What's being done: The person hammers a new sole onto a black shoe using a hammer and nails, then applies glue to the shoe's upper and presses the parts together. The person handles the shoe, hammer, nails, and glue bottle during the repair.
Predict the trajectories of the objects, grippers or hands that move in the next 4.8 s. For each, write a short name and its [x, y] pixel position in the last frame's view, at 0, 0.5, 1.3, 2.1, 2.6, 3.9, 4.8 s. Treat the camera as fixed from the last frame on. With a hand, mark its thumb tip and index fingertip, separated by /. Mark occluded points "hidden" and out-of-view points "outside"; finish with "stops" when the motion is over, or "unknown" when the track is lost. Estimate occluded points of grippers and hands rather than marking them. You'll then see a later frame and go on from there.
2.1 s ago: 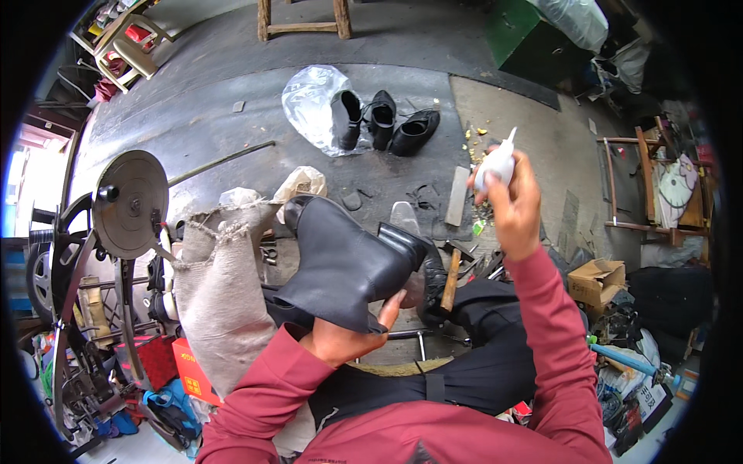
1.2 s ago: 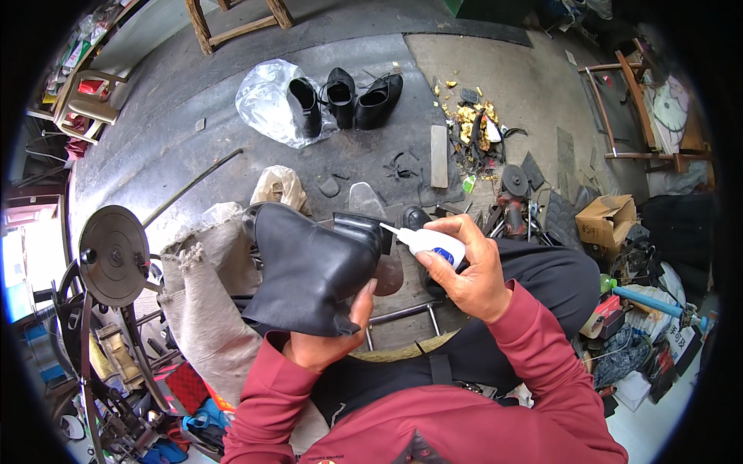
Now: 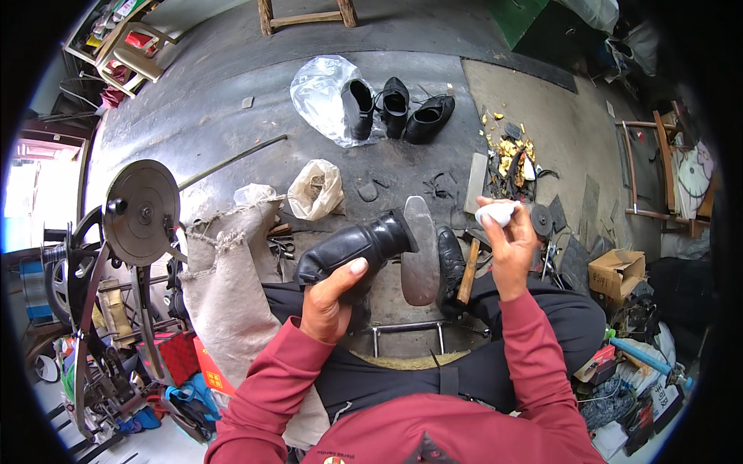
black leather ankle boot: [351, 249] [342, 255] [375, 276] [440, 340] [436, 333] [436, 329] [441, 327]
small white glue bottle: [497, 213] [459, 174] [444, 155] stops
left hand: [357, 263]/[365, 238] [347, 284]/[346, 258] [393, 349]/[403, 338] [448, 380]/[461, 356] [457, 368]/[472, 325] [459, 365]/[473, 331] [465, 357]/[475, 326]
right hand: [484, 217]/[493, 205] [453, 174]/[462, 168] [472, 150]/[466, 160] [480, 318]/[464, 333] [473, 318]/[457, 330] [469, 321]/[459, 327] [474, 315]/[462, 323]

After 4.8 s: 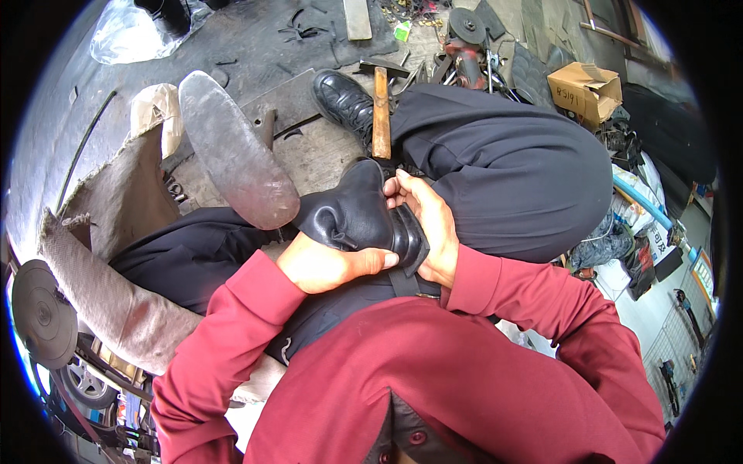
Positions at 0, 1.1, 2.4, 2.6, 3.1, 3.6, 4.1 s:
black leather ankle boot: [354, 215] [350, 212] [338, 214] [337, 213] [337, 223] [349, 217] [353, 208]
left hand: [399, 256]/[400, 202] [390, 261]/[391, 215] [336, 261]/[367, 252] [338, 252]/[373, 259] [344, 284]/[363, 270] [385, 299]/[388, 261] [381, 292]/[389, 253]
right hand: [402, 175]/[388, 192] [394, 175]/[384, 185] [383, 186]/[363, 197] [388, 179]/[361, 192] [384, 196]/[356, 204] [391, 201]/[363, 215] [392, 193]/[364, 212]

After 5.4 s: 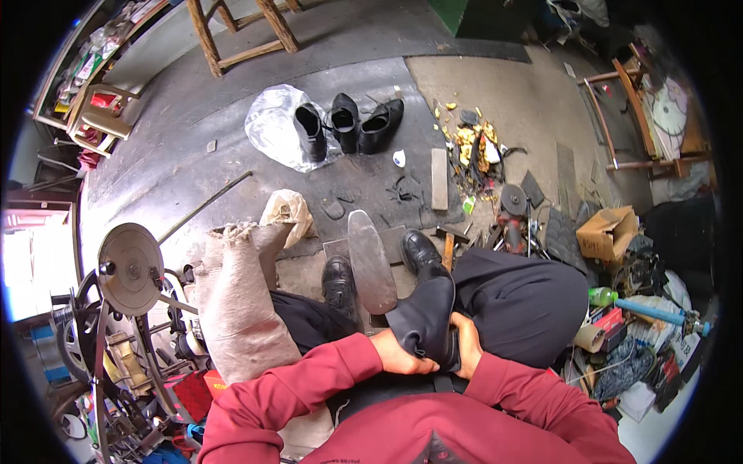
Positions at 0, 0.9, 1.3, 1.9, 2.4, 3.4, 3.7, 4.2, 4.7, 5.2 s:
black leather ankle boot: [425, 319] [428, 316] [425, 314] [422, 316] [419, 315] [422, 292] [309, 274] [320, 288] [317, 289] [316, 274]
small white glue bottle: [399, 159] [399, 159] [399, 159] [399, 159] [399, 159] [399, 159] [399, 159] [399, 159] [404, 155] [421, 213]
left hand: [432, 369]/[436, 351] [439, 365]/[440, 350] [436, 365]/[437, 350] [430, 369]/[433, 354] [428, 368]/[433, 352] [433, 366]/[451, 338] [365, 308]/[355, 282] [350, 314]/[344, 290] [350, 306]/[347, 283] [345, 278]/[339, 260]
right hand: [448, 313]/[426, 321] [449, 311]/[432, 319] [448, 311]/[430, 318] [447, 309]/[428, 317] [447, 308]/[427, 315] [481, 263]/[455, 259] [439, 193]/[431, 185] [398, 182]/[419, 161] [402, 160]/[405, 154] [413, 224]/[414, 186]

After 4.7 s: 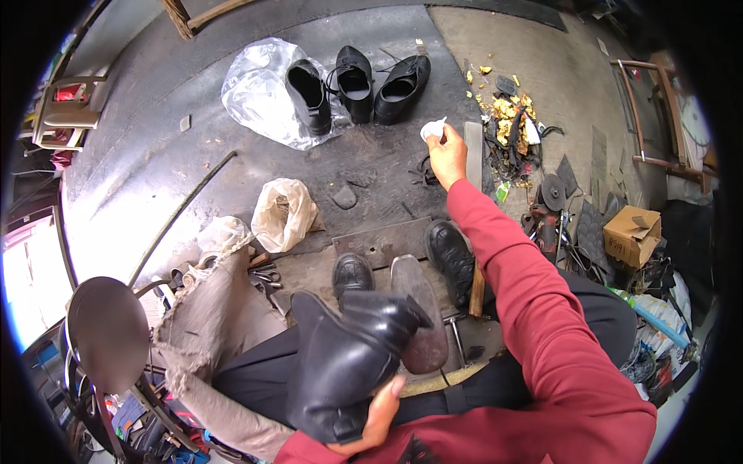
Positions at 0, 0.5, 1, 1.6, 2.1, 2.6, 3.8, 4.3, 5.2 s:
black leather ankle boot: [346, 357] [347, 350] [351, 351] [350, 353] [355, 357] [353, 356] [333, 342] [351, 347] [344, 339]
small white glue bottle: [433, 130] [523, 314] [477, 342] [482, 343] [479, 337] [472, 338] [485, 253] [455, 326] [489, 263]
left hand: [391, 378]/[385, 347] [387, 352]/[377, 327] [397, 353]/[385, 330] [410, 345]/[403, 328] [409, 348]/[402, 328] [397, 353]/[389, 331] [353, 353]/[343, 320] [389, 353]/[375, 328] [380, 352]/[369, 330]
right hand: [428, 133]/[431, 125] [487, 287]/[498, 236] [440, 334]/[457, 296] [448, 339]/[465, 308] [451, 339]/[465, 306] [446, 343]/[462, 310] [463, 262]/[476, 233] [436, 340]/[453, 302] [475, 279]/[492, 241]

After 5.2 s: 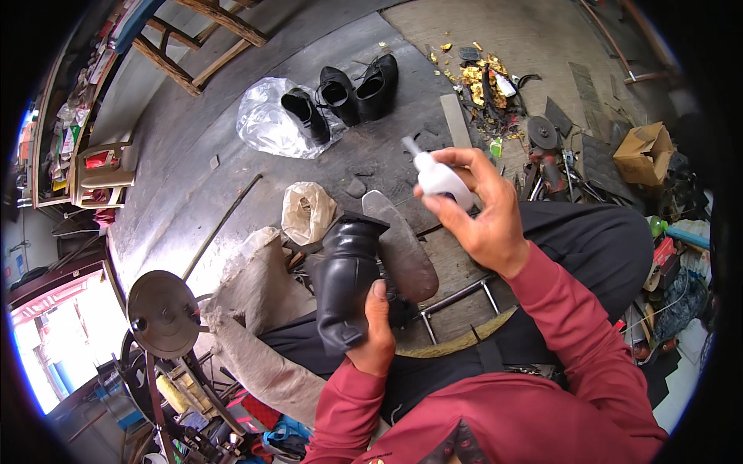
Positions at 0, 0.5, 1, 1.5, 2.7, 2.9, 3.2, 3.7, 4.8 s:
black leather ankle boot: [346, 278] [318, 318] [295, 298] [419, 265] [471, 259] [490, 268] [491, 267] [498, 259] [490, 258]
small white glue bottle: [442, 182] [429, 131] [407, 123] hidden [400, 120] stops
left hand: [379, 288]/[367, 269] [355, 303]/[333, 284] [359, 288]/[339, 263] [437, 289]/[438, 254] [499, 318]/[508, 284] [512, 308]/[518, 280] [516, 299]/[525, 270] [518, 287]/[523, 273] [522, 291]/[525, 271]
right hand: [432, 197]/[437, 163] [424, 135]/[430, 125] [410, 130]/[412, 113] [529, 70]/[456, 118] [572, 192]/[527, 213] [586, 202]/[534, 217] [580, 197]/[536, 208] [590, 205]/[531, 191] [582, 205]/[520, 180]

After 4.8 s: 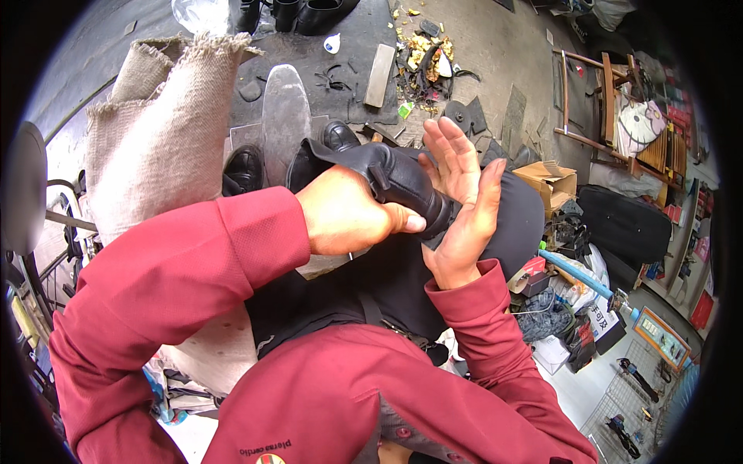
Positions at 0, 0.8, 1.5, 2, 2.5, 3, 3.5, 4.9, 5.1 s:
black leather ankle boot: [389, 180] [393, 179] [384, 179] [385, 183] [380, 187] [378, 202] [367, 200] [352, 188] [358, 186]
left hand: [419, 222]/[423, 206] [429, 213]/[426, 191] [420, 211]/[421, 182] [416, 221]/[411, 195] [416, 232]/[415, 219] [411, 250]/[419, 229] [382, 245]/[393, 225] [360, 232]/[370, 208] [370, 226]/[378, 208]
right hand: [509, 161]/[444, 123] [543, 176]/[477, 118] [517, 160]/[445, 117] [506, 167]/[434, 119] [533, 172]/[448, 114] [516, 186]/[443, 126] [448, 176]/[405, 140] [406, 165]/[380, 147] [403, 164]/[382, 147]

